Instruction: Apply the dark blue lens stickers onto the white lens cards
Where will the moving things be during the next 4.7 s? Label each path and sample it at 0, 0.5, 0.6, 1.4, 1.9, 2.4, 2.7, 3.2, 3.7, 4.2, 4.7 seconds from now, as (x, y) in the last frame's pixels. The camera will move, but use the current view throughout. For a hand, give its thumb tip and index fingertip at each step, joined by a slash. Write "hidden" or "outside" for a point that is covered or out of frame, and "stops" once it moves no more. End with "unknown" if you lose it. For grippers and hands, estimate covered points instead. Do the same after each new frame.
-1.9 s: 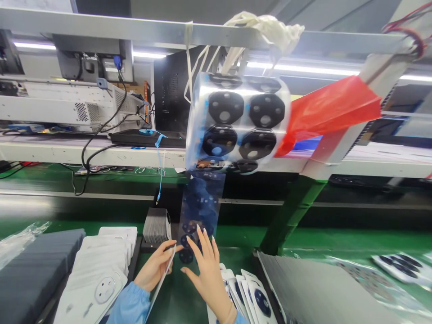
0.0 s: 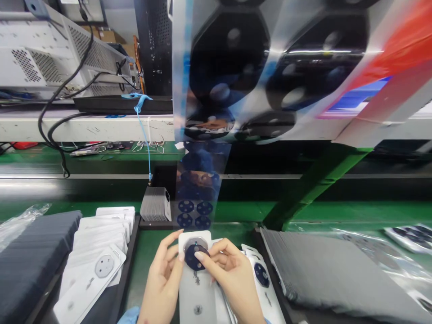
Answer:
white lens card: (197, 283) (199, 283) (199, 283) (198, 282) (196, 273) (200, 281) (199, 284) (200, 283) (195, 287) (191, 292) (244, 291)
dark blue lens sticker: (196, 257) (196, 257) (196, 257) (197, 256) (197, 257) (196, 254) (193, 253) (200, 258) (197, 260) (192, 256) (239, 263)
white lens card: (90, 283) (90, 283) (90, 283) (90, 283) (90, 283) (90, 283) (90, 283) (90, 283) (90, 283) (90, 283) (79, 286)
left hand: (187, 250)/(180, 232) (188, 254)/(181, 237) (187, 255)/(182, 237) (190, 258)/(184, 239) (192, 257)/(182, 244) (193, 259)/(174, 240) (197, 262)/(175, 237) (198, 268)/(189, 247) (195, 267)/(186, 246) (189, 264)/(179, 240) (112, 260)/(107, 245)
right hand: (198, 252)/(210, 260) (199, 253)/(211, 263) (199, 253)/(211, 263) (200, 255)/(210, 264) (209, 259)/(208, 260) (197, 263)/(210, 235) (204, 253)/(198, 245) (196, 252)/(198, 249) (202, 249)/(197, 252) (197, 260)/(191, 246) (248, 252)/(243, 256)

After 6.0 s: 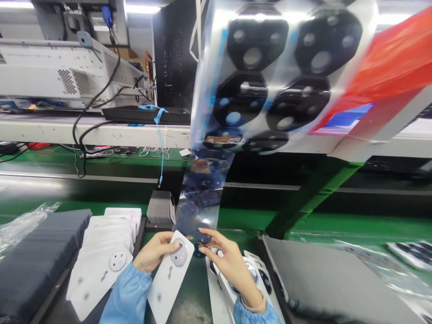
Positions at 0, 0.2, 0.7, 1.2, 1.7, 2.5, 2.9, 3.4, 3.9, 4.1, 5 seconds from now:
white lens card: (169, 276) (171, 276) (171, 274) (179, 280) (177, 277) (213, 279) (214, 277) (213, 277) (210, 269) (210, 266) (212, 282)
dark blue lens sticker: (198, 250) (198, 248) (200, 249) (201, 248) (202, 269) (209, 265) (210, 266) (209, 264) (205, 258) (203, 253) (206, 263)
clear film strip of dark blue stickers: (203, 195) (204, 194) (208, 191) stops
left hand: (182, 245)/(186, 242) (182, 244)/(186, 236) (180, 240)/(183, 233) (187, 256)/(192, 237) (184, 240)/(187, 233) (198, 255)/(196, 243) (200, 257)/(195, 244) (201, 259)/(195, 246) (205, 261)/(188, 243) (203, 257)/(186, 242) (199, 251)/(193, 247)
right hand: (202, 247)/(199, 232) (206, 245)/(199, 236) (202, 253)/(206, 230) (210, 247)/(205, 239) (209, 264)/(210, 267) (211, 254)/(216, 256) (211, 255)/(216, 256) (211, 254)/(216, 257) (207, 258)/(213, 249) (206, 256)/(226, 234) (202, 255)/(208, 255)

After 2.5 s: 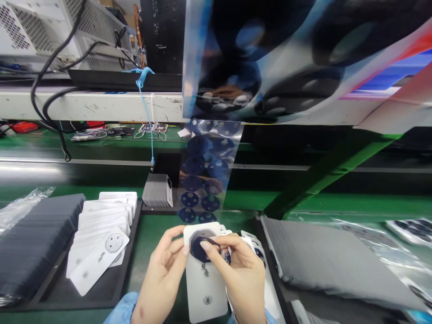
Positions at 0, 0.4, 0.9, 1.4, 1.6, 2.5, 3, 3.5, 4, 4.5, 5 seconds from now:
white lens card: (205, 273) (206, 272) (206, 272) (202, 263) (201, 260) (203, 275) (206, 275) (236, 274) (256, 273) hidden hidden
dark blue lens sticker: (204, 248) (205, 249) (204, 247) (200, 242) (197, 237) (200, 247) (200, 246) (230, 249) (252, 251) hidden hidden
white lens card: (99, 259) (99, 259) (99, 259) (99, 259) (99, 259) (99, 259) (99, 259) (98, 253) (97, 248) (169, 253) (177, 265)
dark blue lens sticker: hidden hidden hidden hidden hidden (207, 218) (207, 218) (207, 218) (207, 218) (204, 226) (210, 230)
clear film strip of dark blue stickers: (207, 171) (207, 171) (207, 171) (207, 171) (207, 171) (207, 171) (207, 171) (207, 171) (207, 171) (201, 177) (206, 180)
left hand: (190, 244)/(188, 230) (192, 247)/(188, 231) (193, 249)/(188, 233) (197, 250)/(180, 231) (195, 247)/(178, 230) (191, 241)/(186, 234) (195, 246)/(192, 235) (120, 243)/(114, 228) (111, 236)/(107, 231) (171, 223)/(171, 221) (179, 228)/(180, 228)
right hand: (205, 242)/(211, 244) (205, 243)/(210, 244) (205, 242)/(210, 244) (201, 247)/(207, 237) (199, 244)/(222, 222) (194, 244)/(201, 242) (211, 233)/(206, 226) unknown

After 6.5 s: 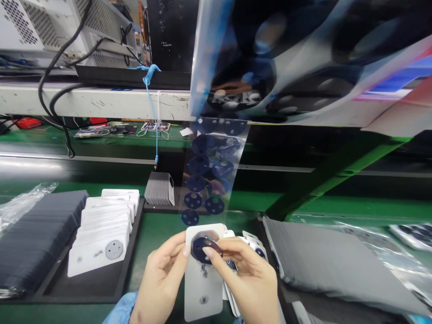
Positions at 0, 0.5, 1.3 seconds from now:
left hand: (193, 245)/(199, 226) (192, 246)/(198, 226) (201, 253)/(194, 237)
right hand: (207, 249)/(215, 250) (206, 249)/(212, 251) (205, 246)/(213, 225)

